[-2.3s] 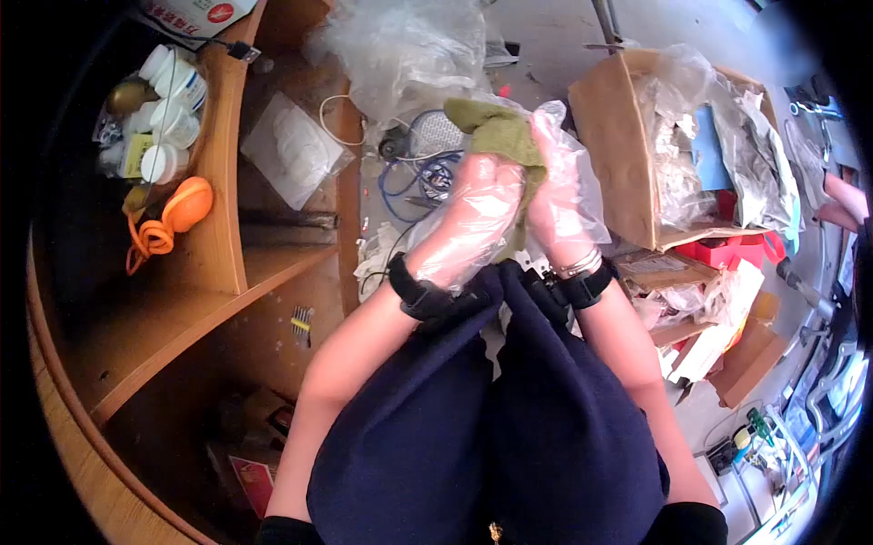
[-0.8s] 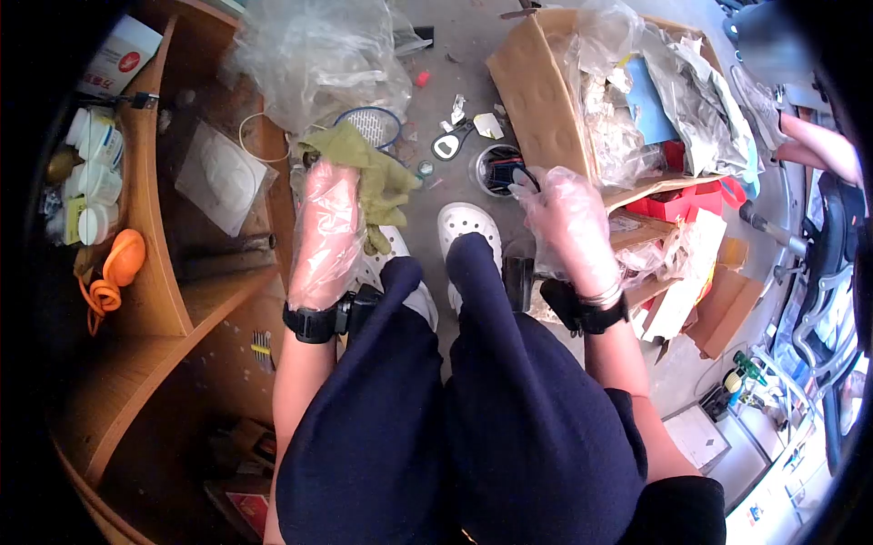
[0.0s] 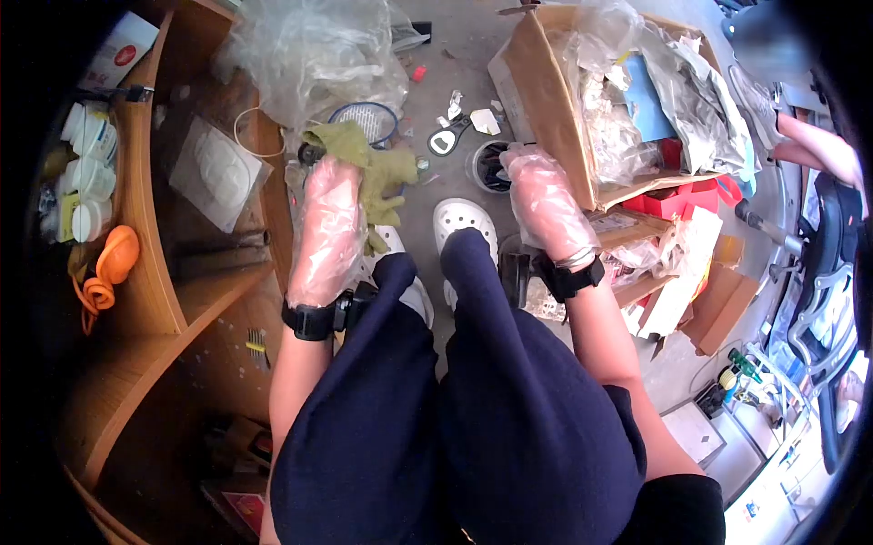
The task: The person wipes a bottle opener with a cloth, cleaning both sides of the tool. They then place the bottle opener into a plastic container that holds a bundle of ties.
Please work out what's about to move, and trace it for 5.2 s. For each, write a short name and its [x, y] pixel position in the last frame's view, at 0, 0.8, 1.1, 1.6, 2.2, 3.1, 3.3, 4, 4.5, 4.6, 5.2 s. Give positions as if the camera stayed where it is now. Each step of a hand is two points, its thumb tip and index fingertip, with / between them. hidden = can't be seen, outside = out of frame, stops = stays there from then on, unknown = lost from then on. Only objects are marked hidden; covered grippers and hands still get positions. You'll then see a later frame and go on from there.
olive green cloth: [372, 169] [407, 147] hidden hidden hidden hidden hidden hidden hidden hidden hidden
black loop-headed tool: hidden hidden [532, 178] [496, 185] [473, 206] [453, 218] [423, 168] [421, 175] [420, 180] [417, 176] [445, 159]
clear plastic container with ties: [495, 166] [495, 166] [498, 166] [434, 167] [421, 174] [422, 181] [423, 182] [420, 178] [423, 182] [422, 183] [428, 178]
left hand: [361, 153]/[379, 149] [425, 159]/[403, 143] [485, 168]/[457, 174] [423, 171]/[409, 176] [401, 176]/[385, 182] [405, 181]/[390, 189] stops
right hand: [518, 169]/[510, 159] [519, 167]/[514, 166] [534, 183]/[539, 169] [510, 174]/[515, 166] [470, 166]/[468, 156] [449, 170]/[436, 156] [450, 164]/[435, 152] [436, 182]/[434, 176] [443, 175]/[443, 170] [443, 171]/[442, 166] [486, 162]/[478, 147]

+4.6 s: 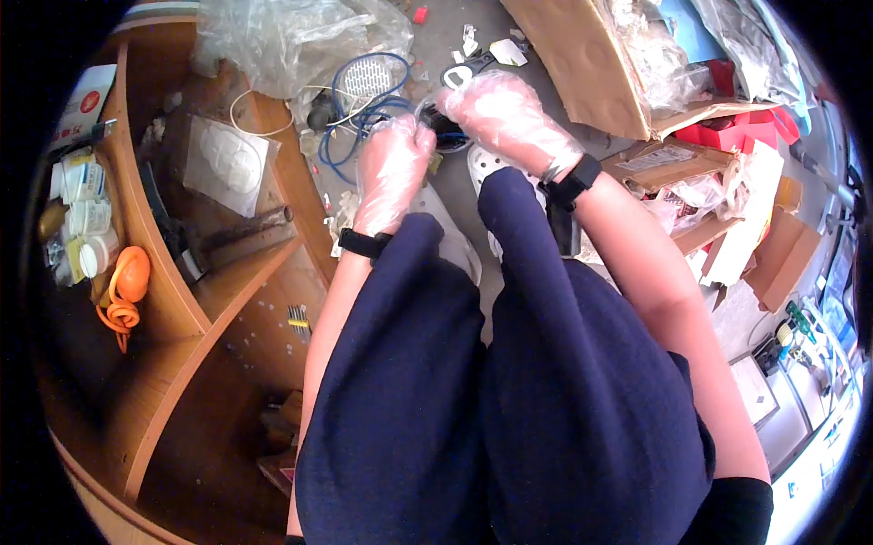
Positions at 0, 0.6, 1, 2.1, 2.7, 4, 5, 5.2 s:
olive green cloth: hidden hidden hidden [361, 193] [443, 149] [290, 122] [387, 103] [386, 107]
black loop-headed tool: [435, 120] [459, 95] [436, 116] hidden hidden hidden hidden hidden
black magnifier-like tool with shiny centre: [458, 75] [458, 75] [458, 75] [466, 76] [468, 72] [336, 129] [376, 102] [383, 98]
clear plastic container with ties: [442, 127] [448, 121] [445, 121] [373, 127] [468, 110] hidden hidden hidden
left hand: [428, 127]/[410, 137] [425, 124]/[410, 136] [425, 123]/[409, 138] [347, 143]/[338, 159] [445, 109]/[426, 121] [245, 95]/[271, 90] [405, 114]/[390, 100] [390, 93]/[375, 89]
right hand: [464, 110]/[462, 105] [509, 91]/[496, 75] [453, 100]/[468, 92] [497, 69]/[496, 64] [537, 65]/[528, 95] [388, 114]/[400, 129] [422, 102]/[414, 98] [417, 105]/[418, 115]

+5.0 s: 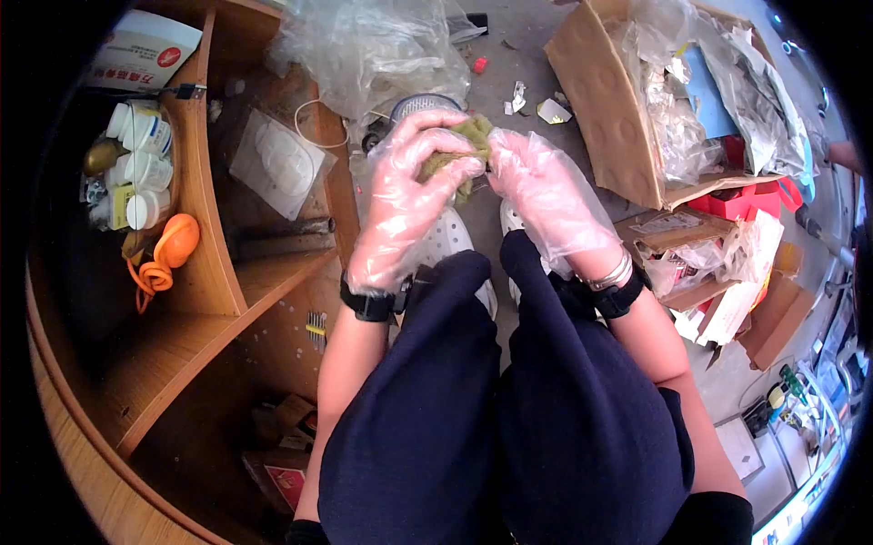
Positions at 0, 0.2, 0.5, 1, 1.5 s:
olive green cloth: [458, 150] [455, 153] [399, 148] [467, 162] [427, 187]
black magnifier-like tool with shiny centre: [447, 146] [454, 144] [468, 140] [478, 137] [495, 120]
left hand: [471, 163]/[462, 148] [461, 141]/[450, 135] [415, 128]/[406, 123] [474, 155]/[477, 146] [431, 138]/[425, 133]
right hand: [485, 155]/[477, 149] [483, 158]/[479, 165] [508, 136]/[504, 154] [505, 140]/[508, 150] [534, 141]/[528, 133]

